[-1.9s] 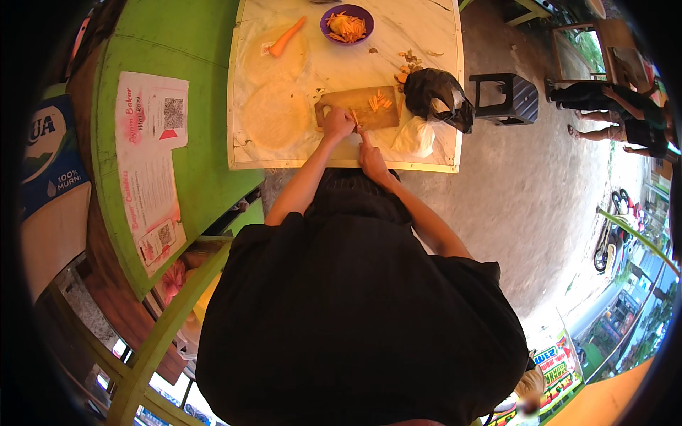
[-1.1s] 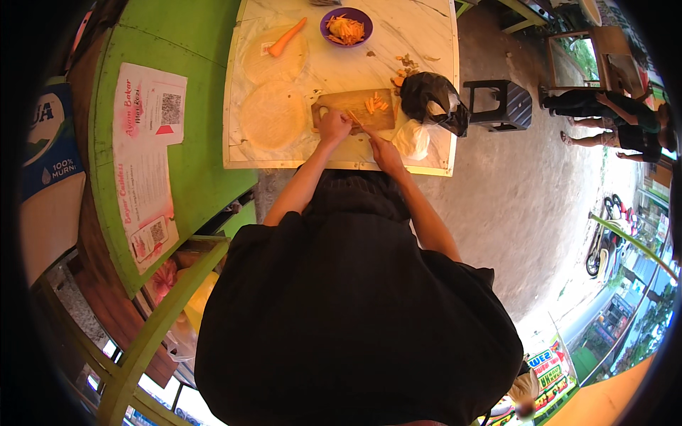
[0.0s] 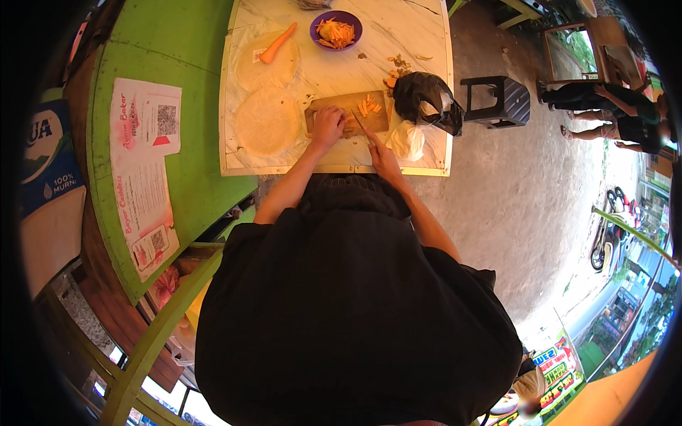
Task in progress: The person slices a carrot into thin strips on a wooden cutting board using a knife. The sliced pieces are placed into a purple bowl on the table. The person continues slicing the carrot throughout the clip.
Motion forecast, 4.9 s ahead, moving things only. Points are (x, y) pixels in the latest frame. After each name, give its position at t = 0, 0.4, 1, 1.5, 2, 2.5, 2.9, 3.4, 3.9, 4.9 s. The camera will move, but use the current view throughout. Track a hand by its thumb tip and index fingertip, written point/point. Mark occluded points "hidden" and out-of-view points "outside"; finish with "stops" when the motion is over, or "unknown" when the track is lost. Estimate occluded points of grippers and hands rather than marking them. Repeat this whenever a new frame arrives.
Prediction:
kitchen knife: (363, 128) (358, 130) (369, 125) (384, 123) stops
thin carrot slices: (347, 120) (347, 118) (349, 116) (362, 107) (366, 105) stops
left hand: (345, 121)/(343, 119) (347, 120)/(345, 119) (348, 120)/(344, 120) (360, 111)/(354, 113) (364, 108)/(357, 109) (365, 111)/(361, 105) (355, 110)/(353, 105) (351, 109)/(350, 106) (347, 114)/(347, 110) (358, 105)/(361, 102)
right hand: (371, 145)/(367, 129) (367, 148)/(363, 131) (376, 144)/(372, 125) (387, 145)/(387, 127) stops

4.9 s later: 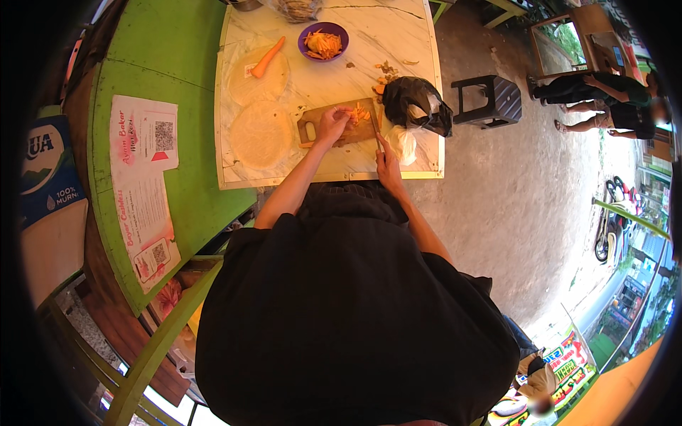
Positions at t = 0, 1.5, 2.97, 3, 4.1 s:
kitchen knife: (375, 129) (375, 130) (367, 137) (367, 138) (345, 141)
carrot section: (307, 145) (307, 145) (331, 124) (332, 124) (331, 130)
left hand: (348, 113)/(351, 111) (352, 111)/(355, 105) (329, 133)/(327, 125) (331, 135)/(328, 127) (328, 137)/(324, 132)
right hand: (378, 152)/(378, 134) (377, 147)/(380, 129) (370, 151)/(369, 134) (369, 152)/(369, 135) (358, 158)/(351, 141)

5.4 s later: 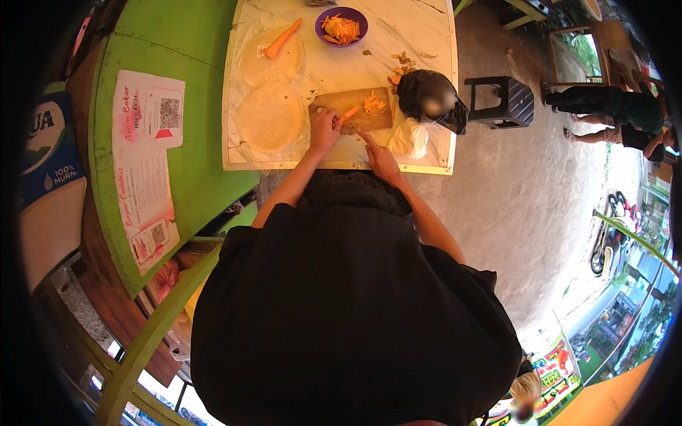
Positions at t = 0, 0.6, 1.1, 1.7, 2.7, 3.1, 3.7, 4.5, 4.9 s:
kitchen knife: (355, 129) (354, 128) (354, 127) (371, 126) (378, 124) (372, 127) (374, 119) (368, 130) (370, 127)
carrot section: (344, 117) (345, 117) (343, 119) (340, 114) (357, 103) (348, 110) (345, 112) stops
short carrot piece: hidden hidden (357, 109) (357, 109) (361, 101) (355, 103) (344, 107) stops
left hand: (341, 123)/(339, 119) (342, 122)/(339, 119) (342, 123)/(339, 119) (340, 117)/(335, 115) (360, 107)/(357, 104) (350, 110)/(350, 107) (345, 113)/(343, 105) stops
right hand: (368, 148)/(362, 129) (368, 149)/(361, 128) (366, 150)/(360, 129) (378, 146)/(376, 130) (386, 148)/(384, 131) (379, 147)/(377, 130) (375, 140)/(380, 125) (373, 137)/(371, 147) (375, 133)/(377, 142)

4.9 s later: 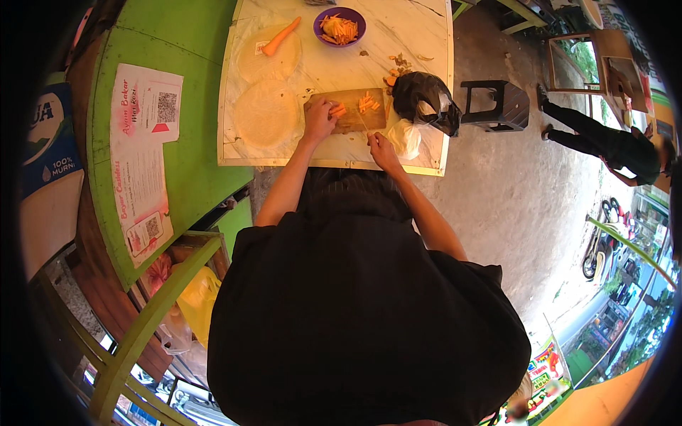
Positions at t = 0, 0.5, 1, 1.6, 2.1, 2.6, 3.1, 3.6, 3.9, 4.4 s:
kitchen knife: (364, 127) (363, 127) (365, 127) (364, 128) (353, 133) stops
left hand: (337, 116)/(337, 105) (335, 114)/(341, 105) (335, 113)/(344, 106) (341, 121)/(335, 119) (339, 113)/(332, 119) (341, 116)/(339, 123) stops
right hand: (370, 133)/(371, 142) (368, 133)/(367, 143) (370, 134)/(368, 144) (368, 136)/(366, 147) (361, 139)/(360, 156) (358, 140)/(362, 156) (359, 141)/(364, 156) (357, 141)/(362, 153) (357, 149)/(359, 145) (358, 148)/(360, 141)

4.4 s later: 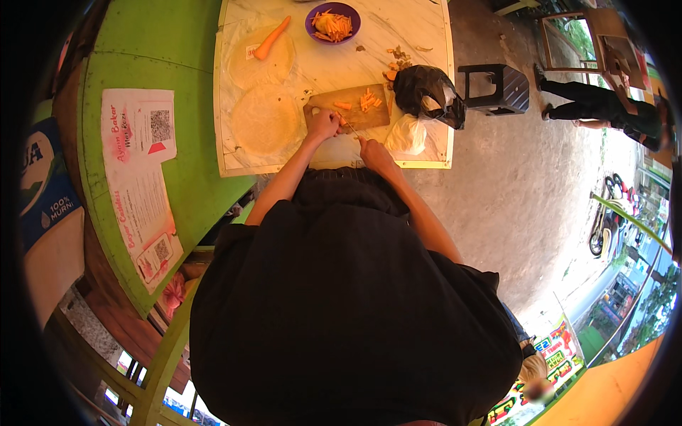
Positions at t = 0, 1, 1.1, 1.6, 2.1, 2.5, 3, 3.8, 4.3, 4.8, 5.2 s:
right hand: (361, 145)/(363, 138) (361, 142)/(364, 138) (360, 140)/(364, 139) (369, 140)/(376, 145) (372, 142)/(375, 150) (368, 143)/(371, 146) (367, 139)/(375, 147) (371, 138)/(373, 154) (371, 139)/(376, 152) (373, 141)/(379, 163) (374, 142)/(381, 155)

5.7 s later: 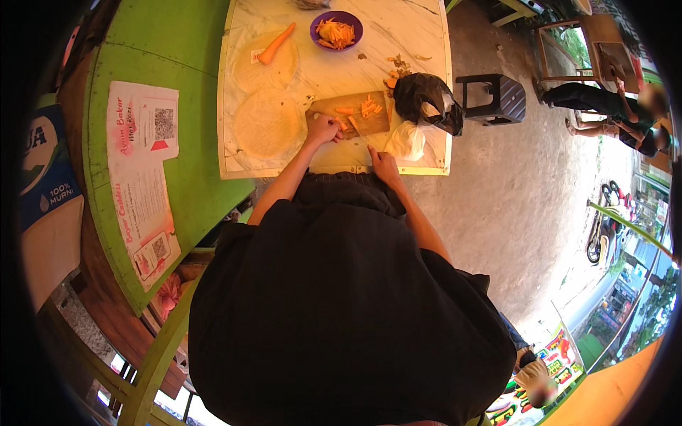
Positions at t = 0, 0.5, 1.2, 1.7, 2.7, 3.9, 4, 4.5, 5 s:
left hand: (339, 122)/(341, 129) (338, 121)/(333, 123) (336, 119)/(334, 122) (336, 121)/(334, 122) (337, 121)/(335, 123) (347, 123)/(348, 118) (347, 124)/(348, 119) (343, 132)/(347, 125) (343, 139)/(350, 126)
right hand: (368, 147)/(377, 163) (368, 145)/(371, 162) (359, 148)/(366, 163) (362, 150)/(361, 145) (356, 146)/(367, 158) (375, 147)/(379, 164) (375, 147)/(378, 161) (375, 150)/(374, 140) (372, 153)/(366, 132)

